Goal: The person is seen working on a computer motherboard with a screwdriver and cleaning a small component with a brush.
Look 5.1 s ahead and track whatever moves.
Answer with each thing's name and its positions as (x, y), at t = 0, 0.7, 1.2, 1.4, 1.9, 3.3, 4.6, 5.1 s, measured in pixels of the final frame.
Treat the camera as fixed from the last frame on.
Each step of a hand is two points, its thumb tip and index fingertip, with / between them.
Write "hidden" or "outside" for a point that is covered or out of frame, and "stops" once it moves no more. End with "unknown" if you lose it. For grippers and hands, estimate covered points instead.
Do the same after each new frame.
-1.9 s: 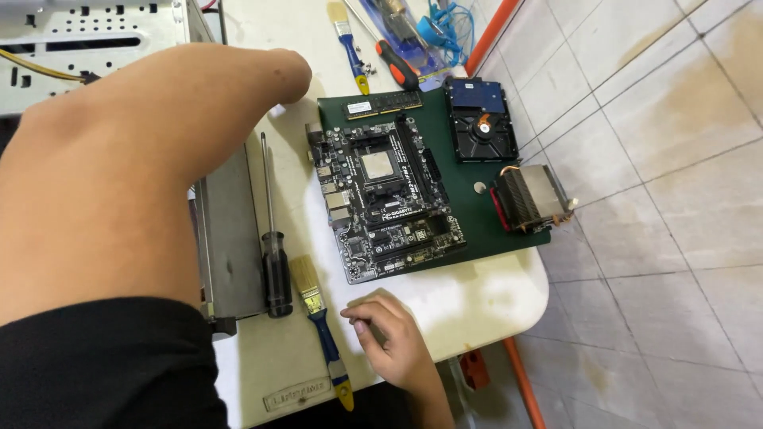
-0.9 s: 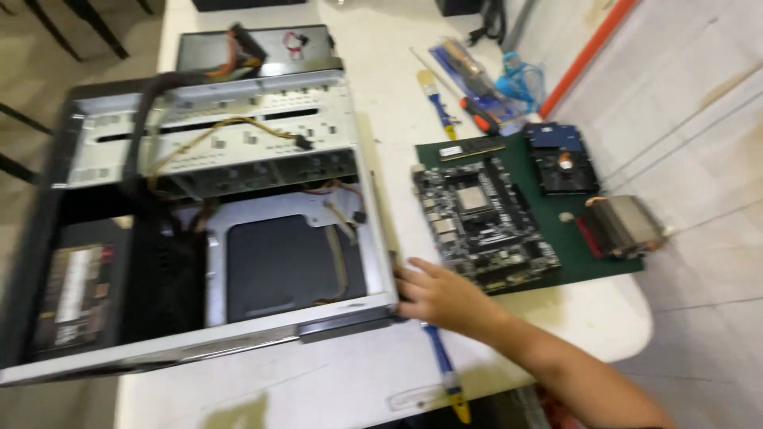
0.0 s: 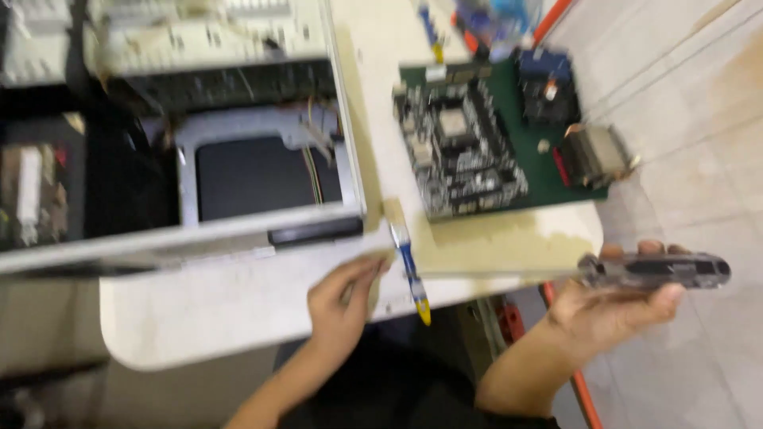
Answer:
long screwdriver with dark translucent handle: (584, 271) (572, 284) (579, 297) (597, 286) (664, 155) (563, 82) hidden (549, 81)
small metal screw: (389, 257) (395, 293) (401, 283) (423, 279) (501, 167) (510, 127) hidden (505, 135)
left hand: (366, 273)/(375, 267) (390, 293)/(394, 285) (393, 286)/(400, 276) (415, 281)/(424, 269) (497, 173)/(502, 168) (462, 143)/(460, 148) (448, 142)/(458, 143) (445, 145)/(452, 155)
right hand: (677, 284)/(683, 252) (673, 296)/(670, 263) (683, 324)/(735, 277) (695, 315)/(704, 263) (762, 159)/outside (582, 48)/(639, 22) unknown

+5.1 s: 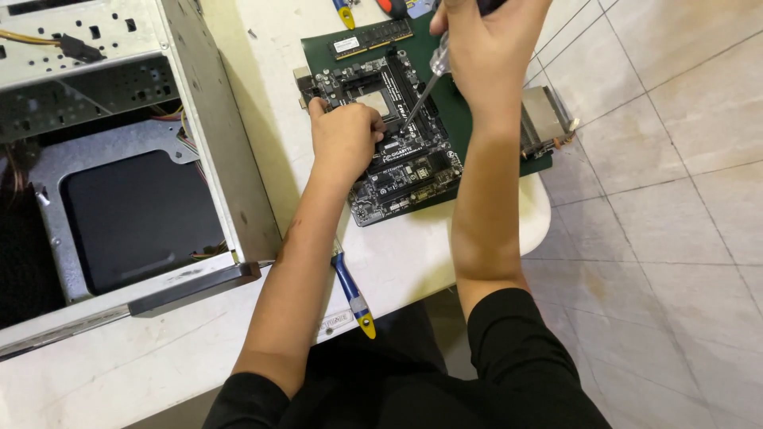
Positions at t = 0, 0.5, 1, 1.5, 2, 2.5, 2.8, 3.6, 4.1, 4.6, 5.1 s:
long screwdriver with dark translucent handle: (442, 57) (438, 54) (434, 50) (434, 49) (422, 51) (421, 45) (433, 60) (424, 43) (425, 48) (440, 65) (445, 57)

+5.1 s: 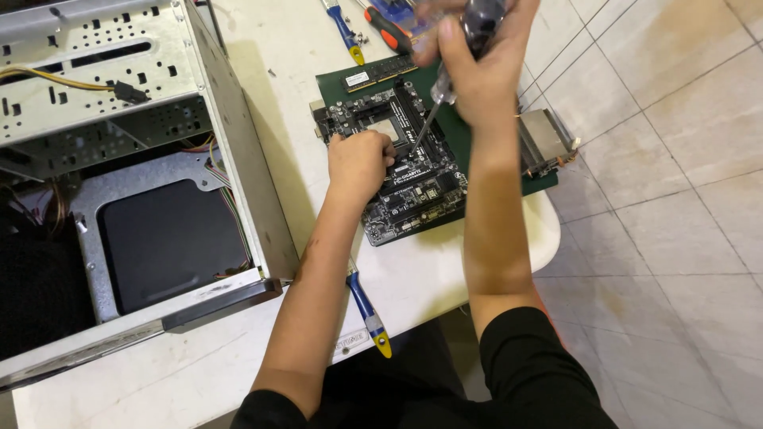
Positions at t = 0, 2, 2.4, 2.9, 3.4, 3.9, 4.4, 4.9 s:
long screwdriver with dark translucent handle: (442, 91) hidden (453, 80) (472, 70) (503, 51) (564, 23) (575, 35) (553, 37)
small metal screw: (415, 149) hidden (422, 150) (429, 140) (413, 138) stops
small metal screw: hidden hidden hidden hidden hidden hidden (338, 6) (325, 46)
left hand: (380, 156)/(390, 164) (378, 157)/(389, 164) (394, 191)/(377, 171) (305, 95)/(294, 77) (279, 81)/(268, 75) (342, 12)/outside (334, 8)/(337, 4) (313, 54)/(320, 43)

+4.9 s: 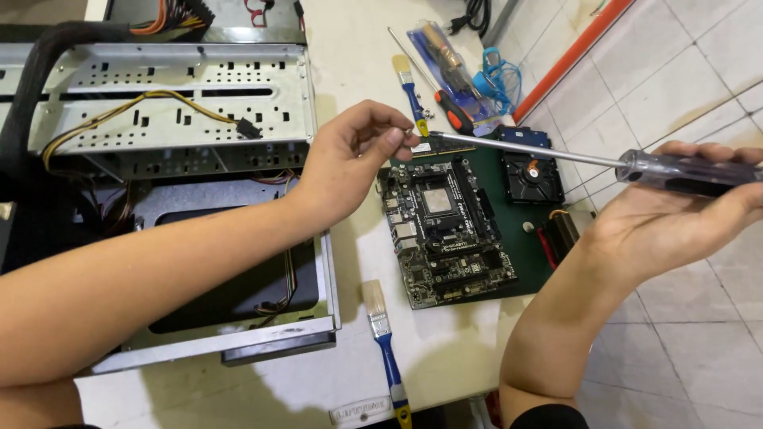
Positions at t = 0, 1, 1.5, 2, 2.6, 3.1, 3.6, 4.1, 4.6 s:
long screwdriver with dark translucent handle: (622, 166) (607, 163) (604, 171) (607, 190) (598, 157) (602, 157) (577, 190) (519, 179) (499, 182)
small metal screw: (411, 130) (412, 137) (406, 135) (406, 139) (408, 145) (419, 167) (449, 246) (440, 229) (436, 228)
left hand: (399, 135)/(407, 127) (401, 138)/(405, 136) (396, 136)/(400, 136) (394, 139)/(399, 137) (402, 146)/(402, 143) (417, 173)/(416, 161) (419, 211)/(426, 182) (419, 206)/(426, 194) (418, 206)/(426, 198)
right hand: outside/(759, 161) outside outside outside (746, 165)/outside (750, 152)/(751, 121) (696, 148)/(674, 131) (594, 127)/(652, 99) (545, 129)/(581, 98)

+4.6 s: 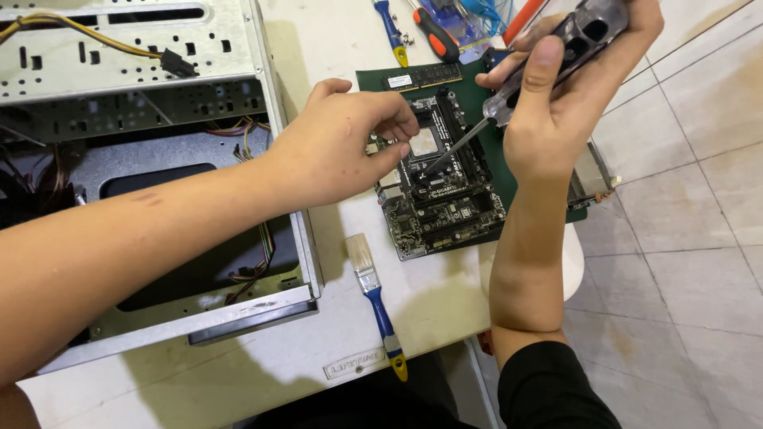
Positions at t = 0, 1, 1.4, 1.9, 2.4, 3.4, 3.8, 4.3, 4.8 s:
long screwdriver with dark translucent handle: (496, 112) (471, 126) (480, 143) (478, 129) (460, 90) (455, 90) (463, 104) (488, 75) (469, 74)
small metal screw: (424, 173) (418, 181) (411, 200) (418, 193) (424, 187) (413, 188) (403, 191) (407, 188) (416, 188)
left hand: (402, 148)/(410, 138) (403, 146)/(407, 140) (400, 147)/(406, 138) (519, 136)/(520, 57) (507, 102)/(469, 43) (515, 68)/outside (505, 49)/outside (483, 52)/outside (538, 80)/(504, 11)
right hand: (555, 37)/outside (523, 78)/(555, 10) (513, 51)/(608, 3) (507, 54)/(576, 43) (468, 99)/(507, 6) (458, 111)/(474, 12) (469, 85)/(468, 39) (489, 102)/(481, 37) (457, 82)/(496, 7)

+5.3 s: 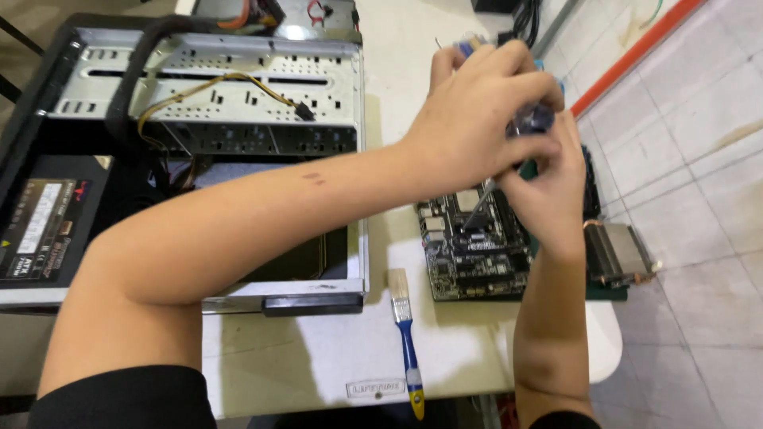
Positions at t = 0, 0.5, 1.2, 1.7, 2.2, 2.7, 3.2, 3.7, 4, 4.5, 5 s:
long screwdriver with dark translucent handle: (498, 176) (513, 170) (520, 167) (531, 191) (532, 183) (530, 189) (554, 176) (647, 194) (667, 204) stops
small metal screw: (464, 226) (473, 229) (474, 230) (491, 232) (500, 222) (500, 224) hidden hidden hidden hidden hidden
left hand: (565, 146)/(554, 111) (549, 150)/(556, 129) (497, 143)/(513, 121) (449, 235)/(439, 225) (454, 227)/(447, 227) (452, 227)/(452, 231) (451, 227)/(449, 230) (450, 229)/(456, 223) (469, 241)/(462, 227) (456, 222)/(460, 232) (454, 222)/(462, 227)
right hand: (498, 152)/(532, 92) (496, 159)/(516, 121) (508, 134)/(555, 111) (563, 155)/(574, 137) (554, 158)/(574, 134) (572, 158)/(582, 134) (604, 139)/(593, 128) (746, 179)/(700, 172) outside/(713, 195) outside/(734, 178) outside/(719, 184)

